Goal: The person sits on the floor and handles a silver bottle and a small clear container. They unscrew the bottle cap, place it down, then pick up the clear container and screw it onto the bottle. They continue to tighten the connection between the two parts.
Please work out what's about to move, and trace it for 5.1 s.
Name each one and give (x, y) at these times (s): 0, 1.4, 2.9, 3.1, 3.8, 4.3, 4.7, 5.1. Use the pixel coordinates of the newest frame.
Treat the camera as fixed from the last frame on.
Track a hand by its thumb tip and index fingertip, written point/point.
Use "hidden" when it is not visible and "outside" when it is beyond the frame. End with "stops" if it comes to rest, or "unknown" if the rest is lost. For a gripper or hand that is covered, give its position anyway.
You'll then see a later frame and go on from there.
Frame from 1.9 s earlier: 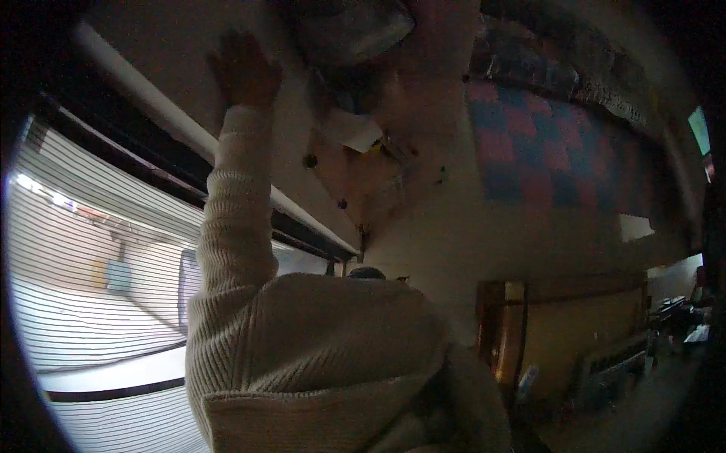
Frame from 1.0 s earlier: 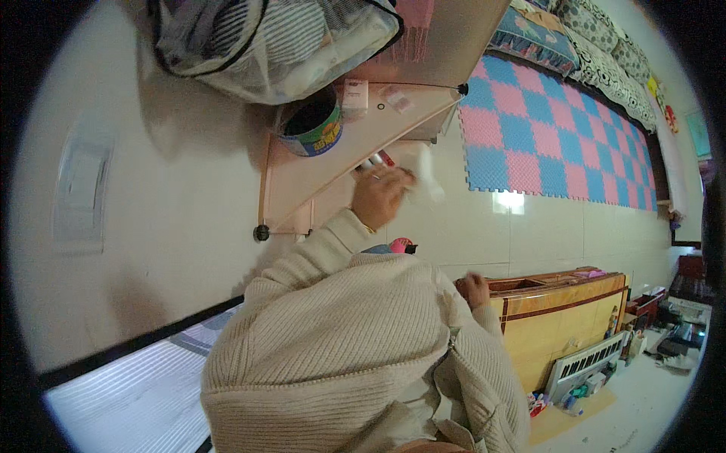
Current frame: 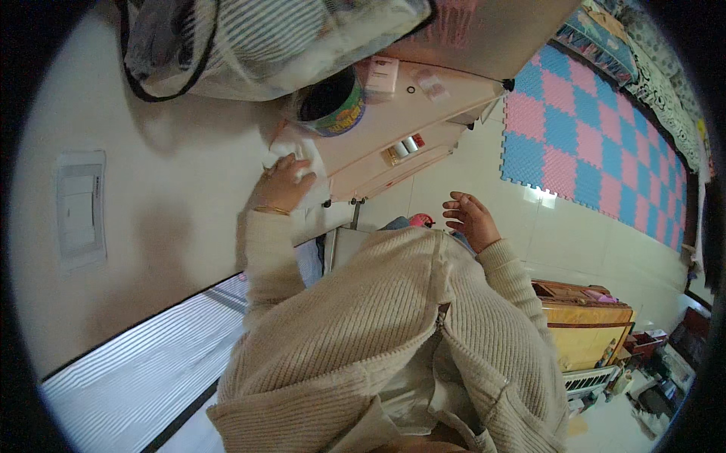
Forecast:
silver bottle with chrome cap: (400, 149) (400, 149) (399, 154) (397, 152) (465, 178) (536, 192) (541, 190) (535, 193)
left hand: (306, 179)/(297, 158) (534, 151)/(531, 155) (405, 153)/(387, 141) (398, 150)/(379, 135) (443, 185)/(463, 187) (519, 185)/(534, 214) (516, 179)/(542, 216) (512, 179)/(538, 217)
right hand: (465, 198)/(454, 194) (576, 214)/(571, 221) (477, 299)/(478, 298) (467, 323)/(469, 323) (504, 222)/(493, 216) (556, 179)/(531, 160) (571, 177)/(538, 151) (565, 181)/(532, 153)

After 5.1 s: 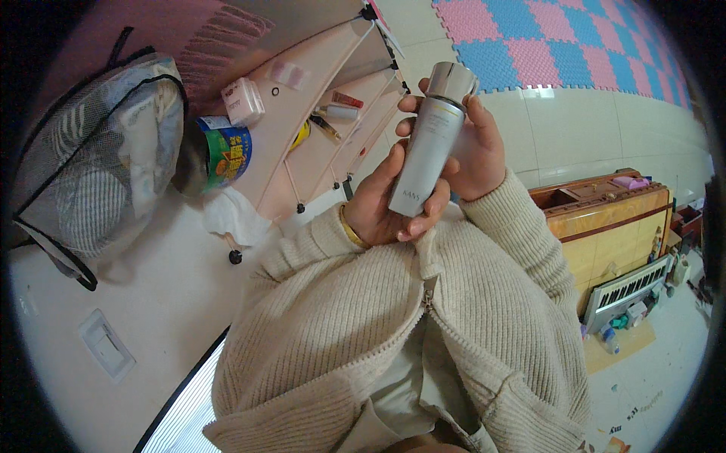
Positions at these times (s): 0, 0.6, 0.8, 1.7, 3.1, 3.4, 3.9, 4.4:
silver bottle with chrome cap: (431, 140) (431, 125) (426, 127) (434, 158) (417, 190) (407, 186) (313, 172) hidden
left hand: (389, 141)/(459, 164) (428, 164)/(416, 133) (424, 166)/(390, 136) (424, 195)/(389, 119) (408, 195)/(409, 175) (386, 168)/(392, 172) (295, 176)/(296, 184) (351, 120)/(349, 127)
right hand: (479, 95)/(416, 83) (478, 93)/(419, 86) (481, 91)/(423, 80) (455, 123)/(417, 132) (433, 215)/(427, 188) (411, 191)/(412, 173) (462, 183)/(462, 180) (479, 209)/(482, 205)

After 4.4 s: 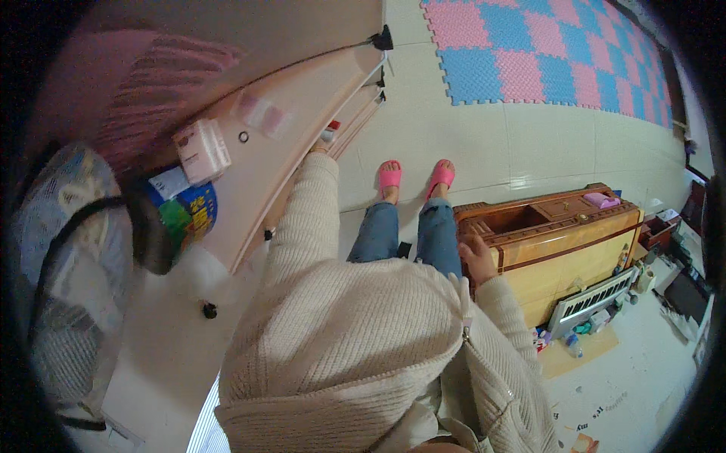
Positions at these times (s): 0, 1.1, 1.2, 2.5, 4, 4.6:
silver bottle with white neck: (328, 135) (560, 435) (563, 440) (536, 376) (568, 430) outside
clear cap with pump head: hidden (480, 192) (483, 190) (520, 280) (496, 288) (527, 339)
left hand: (323, 136)/(320, 143) (523, 229)/(520, 181) (528, 228)/(523, 181) (539, 297)/(528, 277) (506, 329)/(521, 289) (561, 366)/(535, 326)
right hand: (459, 246)/(461, 239) (474, 260)/(469, 228) (478, 260)/(474, 226) (528, 287)/(524, 258) (551, 361)/(534, 308) (521, 350)/(513, 309)

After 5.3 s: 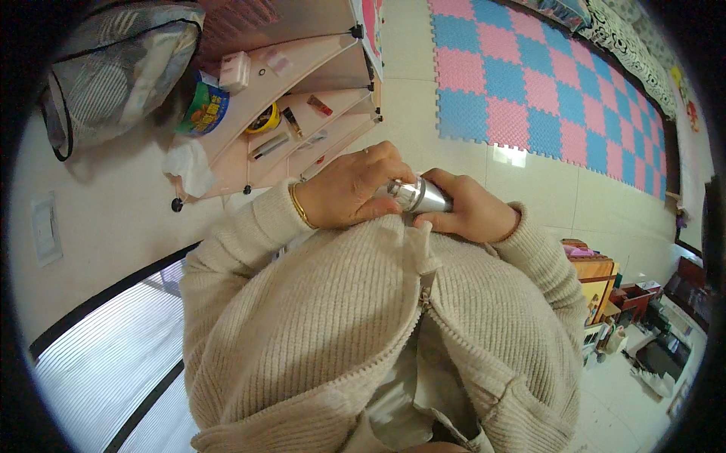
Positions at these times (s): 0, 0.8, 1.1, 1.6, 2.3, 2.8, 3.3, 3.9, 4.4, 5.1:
silver bottle with white neck: (431, 198) (442, 190) (442, 192) (444, 192) (442, 190) (446, 182) (442, 186) (428, 190) (438, 170) (438, 204)
clear cap with pump head: (399, 190) (406, 171) (401, 174) (400, 169) (406, 169) (409, 170) (422, 174) (419, 148) (417, 135) (425, 155)
left hand: (398, 209)/(406, 177) (401, 198)/(406, 159) (404, 193)/(411, 155) (404, 174)/(408, 150) (416, 193)/(412, 148) (426, 197)/(409, 155) (438, 211)/(438, 144) (430, 181)/(441, 136) (392, 81)/(445, 98) (449, 188)/(457, 140)
right hand: (417, 223)/(423, 180) (429, 225)/(433, 180) (428, 226)/(431, 181) (430, 219)/(432, 186) (425, 216)/(431, 179) (431, 203)/(442, 167) (418, 214)/(422, 168) (410, 217)/(407, 184) (415, 184)/(426, 148) (431, 234)/(406, 196)

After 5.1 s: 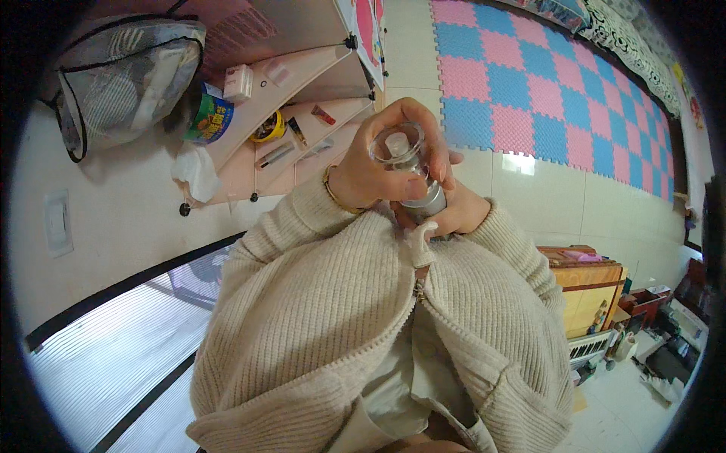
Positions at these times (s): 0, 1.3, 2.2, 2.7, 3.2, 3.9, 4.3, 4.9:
silver bottle with white neck: (424, 204) (419, 180) (445, 142) (432, 168) (427, 178) (434, 178) (435, 180) (437, 186)
clear cap with pump head: (402, 153) (403, 127) (427, 110) (393, 154) (386, 168) (396, 165) stops
left hand: (425, 184)/(433, 137) (414, 110)/(420, 96) (409, 137)/(426, 83) (396, 172)/(403, 127) (391, 160)/(388, 154) (392, 185)/(404, 146) (392, 185)/(404, 145) (396, 191)/(403, 152)
right hand: (417, 233)/(394, 197) (412, 191)/(395, 163) (417, 157)/(443, 120) (419, 184)/(428, 155) (417, 197)/(430, 171) (418, 191)/(433, 171) (419, 192)/(432, 170) (419, 206)/(429, 176)

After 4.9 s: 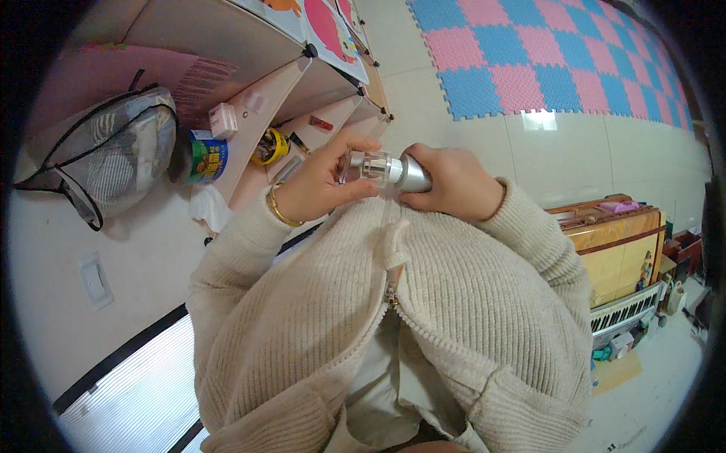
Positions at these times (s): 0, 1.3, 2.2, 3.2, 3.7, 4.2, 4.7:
silver bottle with white neck: (413, 174) (473, 206) (598, 277) stops
clear cap with pump head: (365, 168) (404, 154) (586, 218) (572, 282) (579, 287) (571, 291) (584, 295)
left hand: (374, 189)/(373, 148) (400, 124)/(421, 132) (591, 212)/(587, 207) (575, 276)/(586, 268) (570, 269)/(574, 267) (570, 270)/(573, 267) (580, 284)/(583, 279)
right hand: (409, 197)/(412, 164) (441, 210)/(461, 185) (588, 267)/(594, 272) (571, 279)/(577, 280) (580, 289)/(582, 290) (572, 290)/(576, 293) (591, 299)/(592, 293)

